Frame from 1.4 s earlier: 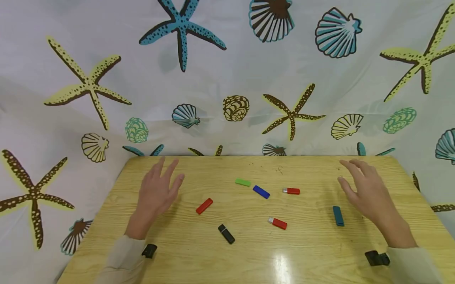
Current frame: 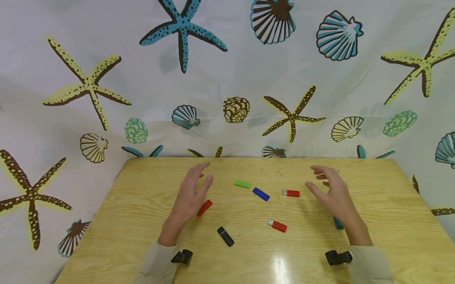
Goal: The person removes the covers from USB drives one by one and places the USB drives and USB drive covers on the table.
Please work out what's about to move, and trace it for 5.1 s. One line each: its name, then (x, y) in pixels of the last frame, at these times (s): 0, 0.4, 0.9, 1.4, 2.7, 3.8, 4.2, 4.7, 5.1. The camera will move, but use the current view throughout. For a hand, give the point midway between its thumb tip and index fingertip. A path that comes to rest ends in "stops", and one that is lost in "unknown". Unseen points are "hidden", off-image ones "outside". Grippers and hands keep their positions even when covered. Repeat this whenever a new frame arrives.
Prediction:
red USB drive: (292, 193) (292, 193) (292, 193) (292, 193) (282, 186) (271, 188) (270, 189) (269, 189) (281, 182)
clear USB cover: (285, 192) (285, 192) (285, 192) (285, 192) (275, 184) (263, 187) (261, 188) (261, 188) (243, 180)
left hand: (202, 167) (210, 167) (217, 170) (221, 170) (236, 170) (249, 183) (249, 184) (248, 183) (232, 177)
right hand: (289, 172) (282, 178) (278, 183) (275, 187) (267, 182) (257, 186) (256, 186) (256, 185) (266, 180)

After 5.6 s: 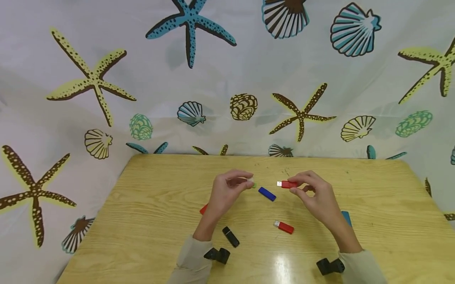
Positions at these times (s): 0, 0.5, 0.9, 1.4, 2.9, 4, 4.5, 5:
red USB drive: (287, 185) (287, 181) (287, 175) (287, 170) (277, 167) stops
clear USB cover: (252, 181) (254, 181) (257, 172) (258, 168) stops
left hand: (239, 176) (242, 174) (244, 169) (244, 164) (242, 161) stops
right hand: (272, 181) (272, 178) (271, 173) (271, 167) (262, 164) (261, 165) (265, 164) (267, 169)

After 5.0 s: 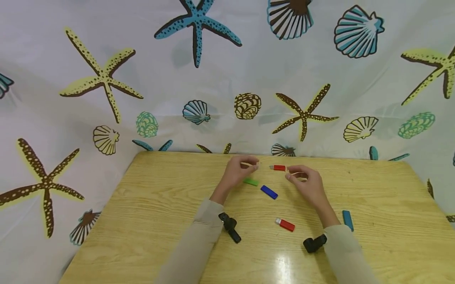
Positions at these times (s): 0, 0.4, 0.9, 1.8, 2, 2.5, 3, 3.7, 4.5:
blue USB drive: (271, 193) (271, 193) (271, 193) (272, 194) (272, 194) (273, 192) (275, 189) (277, 188) (277, 186)
left hand: (243, 161) (243, 167) (244, 173) (249, 183) (250, 184) (253, 185) (254, 183) stops
right hand: (269, 168) (266, 173) (260, 183) (257, 189) (258, 189) (260, 188) (261, 186) (261, 183) (263, 181)

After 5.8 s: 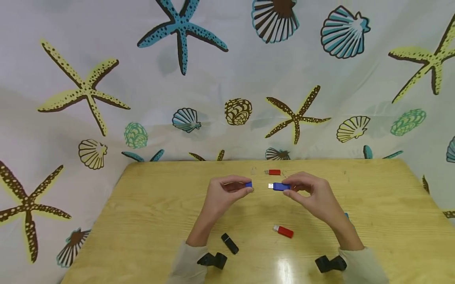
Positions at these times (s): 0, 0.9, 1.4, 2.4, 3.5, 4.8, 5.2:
blue USB drive: (280, 187) (283, 185) (284, 184) (281, 179) (277, 178) stops
right hand: (265, 183) (268, 182) (269, 181) (266, 175) (262, 174) stops

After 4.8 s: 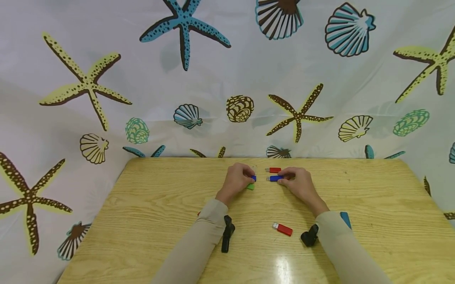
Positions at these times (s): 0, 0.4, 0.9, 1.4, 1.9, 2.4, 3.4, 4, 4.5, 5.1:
green USB drive: (250, 187) (250, 187) (250, 187) (249, 187) (250, 186) (251, 188) (262, 195) (265, 195) (267, 198) (268, 199)
green USB cover: hidden hidden hidden (242, 184) (243, 185) (243, 187) (254, 195) (256, 194) (257, 196) (258, 198)
left hand: (240, 174) (240, 174) (235, 174) (230, 179) (231, 181) (232, 183) (243, 191) (245, 190) (245, 191) (247, 193)
right hand: (261, 174) (262, 175) (263, 173) (260, 176) (257, 180) (253, 182) (249, 189) (252, 189) (251, 193) (252, 194)

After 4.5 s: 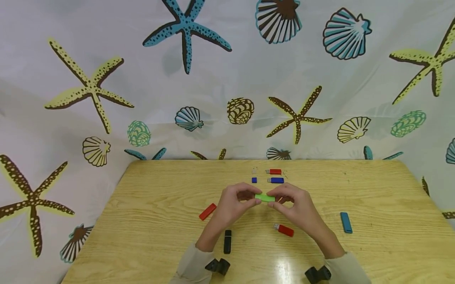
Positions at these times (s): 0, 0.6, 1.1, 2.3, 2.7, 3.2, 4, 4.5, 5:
green USB drive: (268, 199) (269, 199) (270, 199) (283, 190) (282, 188) (279, 186) (276, 188) stops
green USB cover: (258, 196) (259, 198) (259, 198) (250, 192) (252, 187) stops
left hand: (247, 192) (248, 194) (248, 193) (239, 187) (240, 182) stops
right hand: (252, 194) (253, 195) (254, 194) (268, 186) (267, 183) (265, 181) stops

